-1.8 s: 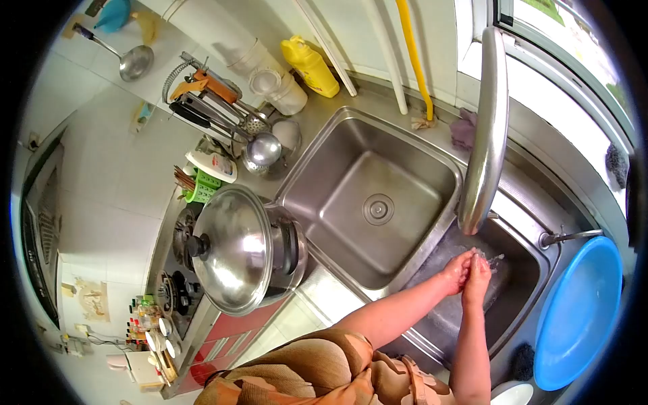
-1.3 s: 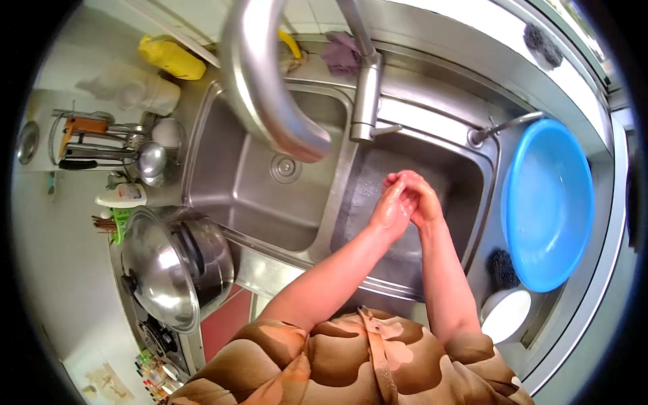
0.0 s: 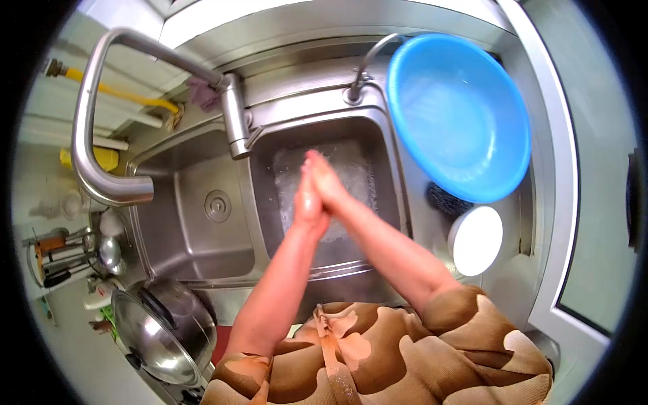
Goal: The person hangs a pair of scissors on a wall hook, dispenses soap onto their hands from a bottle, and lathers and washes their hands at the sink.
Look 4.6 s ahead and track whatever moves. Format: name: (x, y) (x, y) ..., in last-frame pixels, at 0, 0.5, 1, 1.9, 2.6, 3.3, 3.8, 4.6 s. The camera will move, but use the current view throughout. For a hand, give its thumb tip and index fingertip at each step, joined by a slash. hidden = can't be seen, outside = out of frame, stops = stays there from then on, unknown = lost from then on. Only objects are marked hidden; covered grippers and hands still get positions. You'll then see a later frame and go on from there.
left hand: (296, 166)/(310, 158) (301, 204)/(302, 191) (299, 230)/(303, 209) (355, 287)/(370, 276) outside (294, 339)/(291, 300) (350, 354)/(363, 334) outside
right hand: (304, 166)/(302, 158) (348, 198)/(340, 191) (335, 242)/(327, 222) (353, 381)/(357, 365) outside (329, 375)/(326, 358) (369, 402)/(375, 392) outside

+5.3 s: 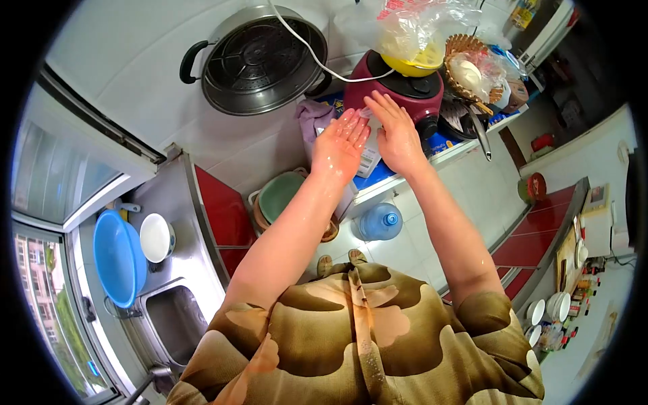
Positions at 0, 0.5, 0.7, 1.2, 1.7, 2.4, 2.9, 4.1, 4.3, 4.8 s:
white pump soap bottle: (369, 154) (384, 154) (384, 154) (384, 154) (384, 154) hidden hidden hidden hidden hidden
left hand: (334, 119)/(353, 113) (365, 104)/(407, 96) (477, 128)/(493, 128) (563, 206)/(565, 209) (581, 223)/(581, 220) (584, 188)/(583, 196) (591, 177)/(589, 183) (555, 88)/(559, 91) (543, 78)/(546, 78) (548, 81)/(546, 76)
right hand: (383, 127)/(372, 101) (377, 144)/(401, 105) (491, 145)/(508, 120) (564, 214)/(562, 209) (585, 226)/(586, 221) (587, 193)/(584, 181) (598, 185)/(595, 180) (576, 96)/(566, 87) (571, 87)/(556, 76) (558, 75)/(553, 79)

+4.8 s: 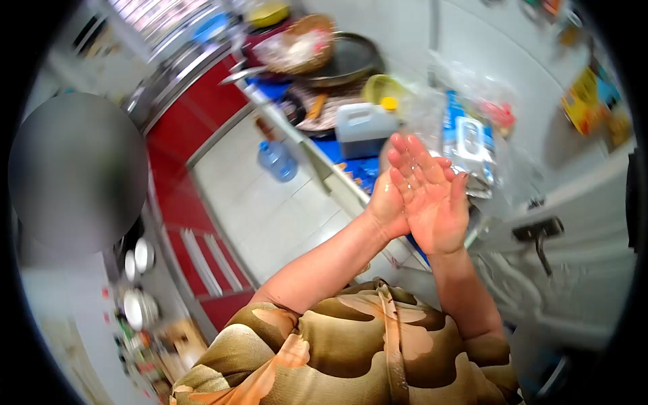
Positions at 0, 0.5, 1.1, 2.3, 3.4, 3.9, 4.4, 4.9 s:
left hand: (413, 149)/(445, 155) (225, 351)/(218, 345) outside outside outside outside outside outside
right hand: (471, 169)/(416, 139) outside/(210, 368) outside unknown

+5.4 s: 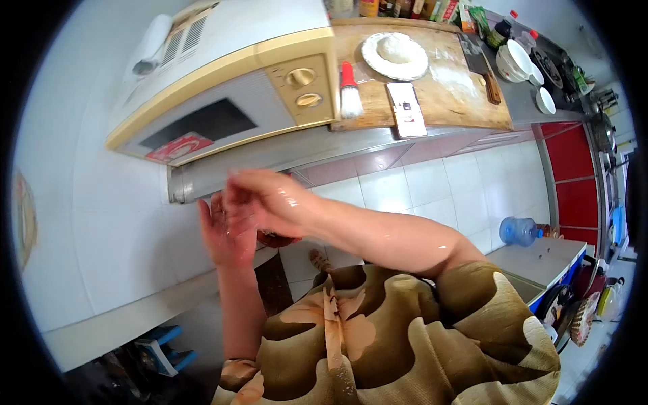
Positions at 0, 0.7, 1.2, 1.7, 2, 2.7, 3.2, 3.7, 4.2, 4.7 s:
left hand: (200, 201)/(220, 197) (112, 266)/(122, 246) (97, 278)/(102, 241) (95, 264)/(108, 236) (73, 288)/(70, 226) (87, 287)/(91, 276) (93, 257)/(107, 226) (85, 273)/(97, 200) (374, 188)/(430, 244) unknown
right hand: (235, 171)/(232, 198) (115, 265)/(124, 268) (102, 273)/(107, 269) (108, 274)/(110, 275) (88, 268)/(83, 247) (94, 278)/(90, 257) (109, 262)/(108, 257) (92, 259)/(79, 246) (344, 232)/(341, 231) unknown

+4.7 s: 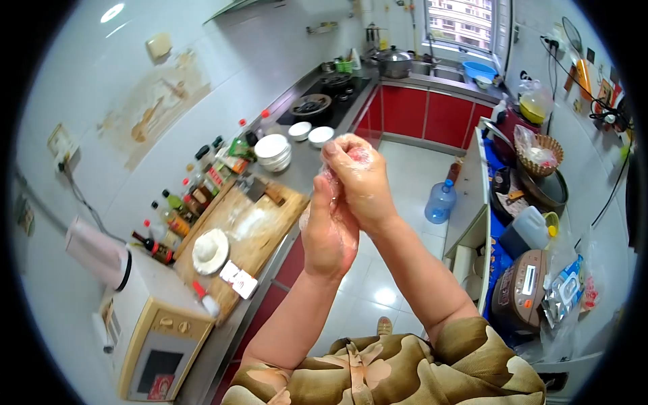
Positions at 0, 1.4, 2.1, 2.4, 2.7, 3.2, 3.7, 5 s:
left hand: (313, 177)/(344, 150) (381, 57)/(395, 64) (430, 47)/(444, 51) (420, 43)/(432, 48) (427, 39)/(431, 42) (427, 30)/(438, 36) (439, 37)/(445, 40) (447, 34)/(450, 37)
right hand: (329, 147)/(325, 156) (388, 68)/(387, 65) (444, 49)/(439, 48) (425, 48)/(425, 44) (423, 36)/(420, 36) (428, 34)/(427, 30) (441, 43)/(440, 39) (446, 37)/(446, 36)

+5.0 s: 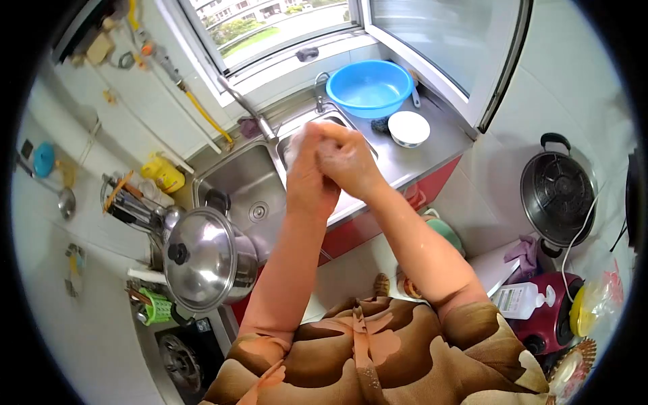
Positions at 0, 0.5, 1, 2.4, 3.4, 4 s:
left hand: (307, 127)/(326, 125) (335, 89)/(354, 86) (331, 69)/(344, 72) (273, 56)/(286, 56) (293, 49)/(298, 53) (310, 37)/(301, 24)
right hand: (309, 149)/(306, 134) (337, 109)/(327, 93) (335, 89)/(330, 74) (280, 59)/(274, 55) (289, 60)/(282, 50) (303, 29)/(291, 30)

